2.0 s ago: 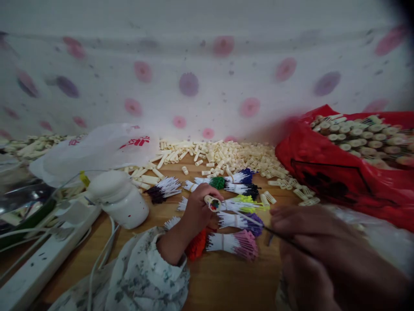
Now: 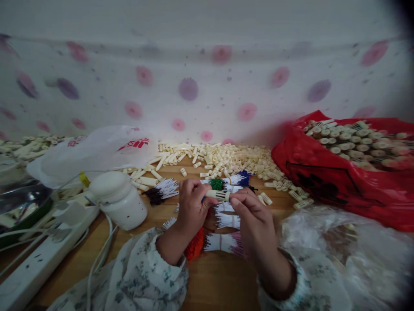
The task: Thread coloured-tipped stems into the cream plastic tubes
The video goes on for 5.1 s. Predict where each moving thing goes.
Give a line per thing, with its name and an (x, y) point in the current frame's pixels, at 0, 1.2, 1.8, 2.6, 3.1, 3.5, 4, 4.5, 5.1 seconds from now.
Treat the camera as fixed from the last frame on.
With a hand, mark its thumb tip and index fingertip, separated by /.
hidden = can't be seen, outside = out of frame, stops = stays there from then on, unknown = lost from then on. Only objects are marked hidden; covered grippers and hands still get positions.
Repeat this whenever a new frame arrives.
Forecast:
cream slotted plastic tube: (217, 194) (208, 194) (193, 189) (191, 184) (204, 199) (207, 201) (209, 203) (215, 195) (217, 192)
blue-tipped stem: hidden hidden (219, 186) (220, 199) (251, 206) (234, 216) (233, 216) (227, 200) hidden
left hand: (218, 200)/(212, 191) (212, 201)/(213, 198) (214, 188)/(214, 185) (217, 189)/(213, 191) (215, 191)/(212, 199) (216, 193)/(214, 200) (217, 194)/(214, 200) (212, 198)/(216, 188) (216, 195)/(213, 189)
right hand: (232, 200)/(227, 206) (256, 176)/(254, 178) (228, 195)/(227, 196) (225, 206)/(220, 199) (269, 213)/(267, 211) (239, 227)/(237, 226) (234, 229)/(234, 225) (235, 206)/(229, 201) (234, 201)/(227, 197)

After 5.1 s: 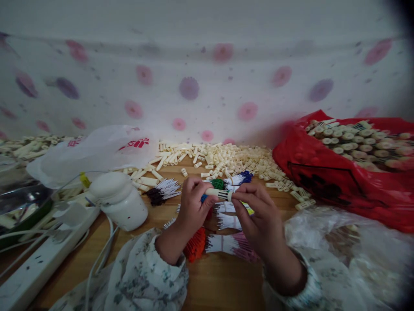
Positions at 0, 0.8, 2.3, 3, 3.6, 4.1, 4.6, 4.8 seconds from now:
cream slotted plastic tube: (219, 194) (218, 191) (221, 194) (224, 204) (221, 199) (206, 191) stops
left hand: (217, 196)/(214, 190) (219, 194)/(212, 190) (219, 195)/(219, 197) (220, 200)/(222, 206) (219, 200)/(219, 199) (218, 200)/(213, 204) stops
right hand: (236, 202)/(229, 198) (233, 197)/(230, 199) (235, 210)/(227, 196) (241, 221)/(234, 208) (237, 216)/(227, 204) (291, 189)/(284, 187) (356, 241)/(347, 246) (316, 237)/(312, 236)

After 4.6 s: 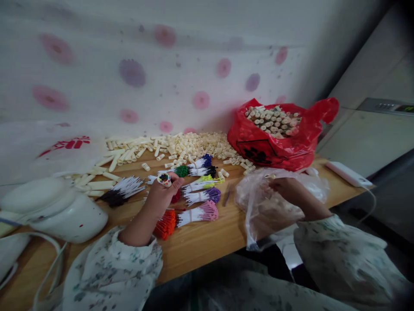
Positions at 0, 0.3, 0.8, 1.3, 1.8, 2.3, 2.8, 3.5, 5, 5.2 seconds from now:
cream slotted plastic tube: (164, 180) (166, 180) (169, 182) (171, 183) (155, 178) (174, 188) (178, 190) (177, 190) (177, 188) (175, 186)
cream plastic end cap: hidden hidden hidden (262, 180) (179, 174) (190, 179) (189, 182) (192, 185) stops
left hand: (183, 179)/(179, 187) (183, 180)/(179, 187) (184, 181)/(181, 188) (186, 181)/(184, 188) (182, 177)/(182, 179) (188, 182)/(188, 183) (189, 185)/(187, 187) (191, 185)/(188, 191) stops
right hand: (273, 184)/(270, 189) (256, 190)/(254, 191) (252, 176)/(249, 177) (262, 176)/(264, 179) (181, 193)/(177, 196) (198, 176)/(192, 178) (195, 179)/(191, 181) (194, 180)/(197, 188) (194, 181)/(194, 185) (195, 183)/(193, 186)

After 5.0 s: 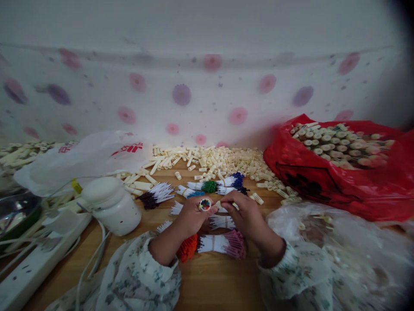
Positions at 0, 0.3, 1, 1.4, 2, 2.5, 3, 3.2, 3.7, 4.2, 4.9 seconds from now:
cream slotted plastic tube: (204, 205) (202, 202) (202, 199) (200, 202) (197, 208) (200, 204) (193, 202) (195, 202) (201, 213) (207, 212) (211, 214)
right hand: (224, 202)/(222, 207) (224, 205)/(221, 208) (224, 207)/(223, 209) (233, 206)/(230, 206) (225, 203)/(224, 209) (225, 208)/(224, 209) (226, 206)/(222, 203) (226, 207)/(221, 203) (225, 204)/(225, 210) (223, 203)/(223, 210) (223, 201)/(225, 211)

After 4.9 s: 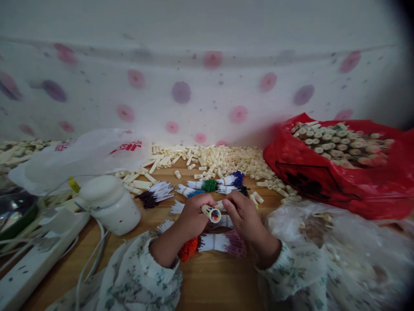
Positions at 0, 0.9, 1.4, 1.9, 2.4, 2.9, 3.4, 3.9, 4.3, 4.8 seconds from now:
cream plastic end cap: (221, 206) (220, 203) (221, 205) (221, 204) (220, 204) (218, 204) (217, 202) (223, 235) (211, 232) (215, 221)
right hand: (223, 200)/(225, 210) (224, 198)/(225, 208) (224, 200)/(225, 210) (225, 198)/(227, 209) (223, 200)/(225, 207) (225, 203)/(223, 203) (225, 199)/(225, 203) (236, 239)/(229, 242) (220, 242)/(214, 242) (224, 225)/(217, 228)

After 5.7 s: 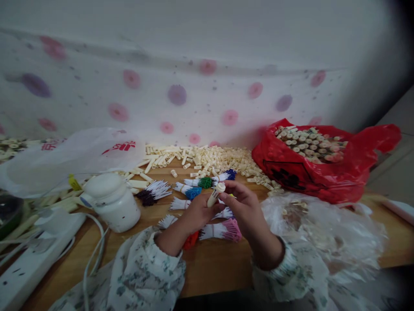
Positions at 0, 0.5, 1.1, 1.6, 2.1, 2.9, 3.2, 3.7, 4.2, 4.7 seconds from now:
cream slotted plastic tube: (214, 197) (214, 197) (221, 208) (330, 141) (318, 152) hidden hidden hidden hidden hidden
cream plastic end cap: (221, 187) (220, 187) (230, 200) (362, 140) hidden hidden hidden hidden hidden hidden
long cream plastic tube: hidden hidden hidden hidden hidden hidden hidden hidden (176, 160) (213, 186)
left hand: (229, 204)/(225, 208) (228, 207)/(227, 212) (234, 224)/(224, 223) (223, 198)/(218, 198) (219, 196)/(215, 199) (222, 208)/(222, 214) (225, 206)/(224, 214) (205, 190)/(209, 204) (184, 183)/(178, 177) (212, 190)/(213, 190)
right hand: (221, 195)/(220, 187) (218, 199)/(220, 178) (235, 200)/(233, 198) (367, 142)/(365, 141) (321, 149)/(320, 149) (230, 168)/(230, 165) (224, 158)/(226, 157) (168, 166)/(168, 162) (176, 150)/(179, 152) (219, 184)/(216, 173)

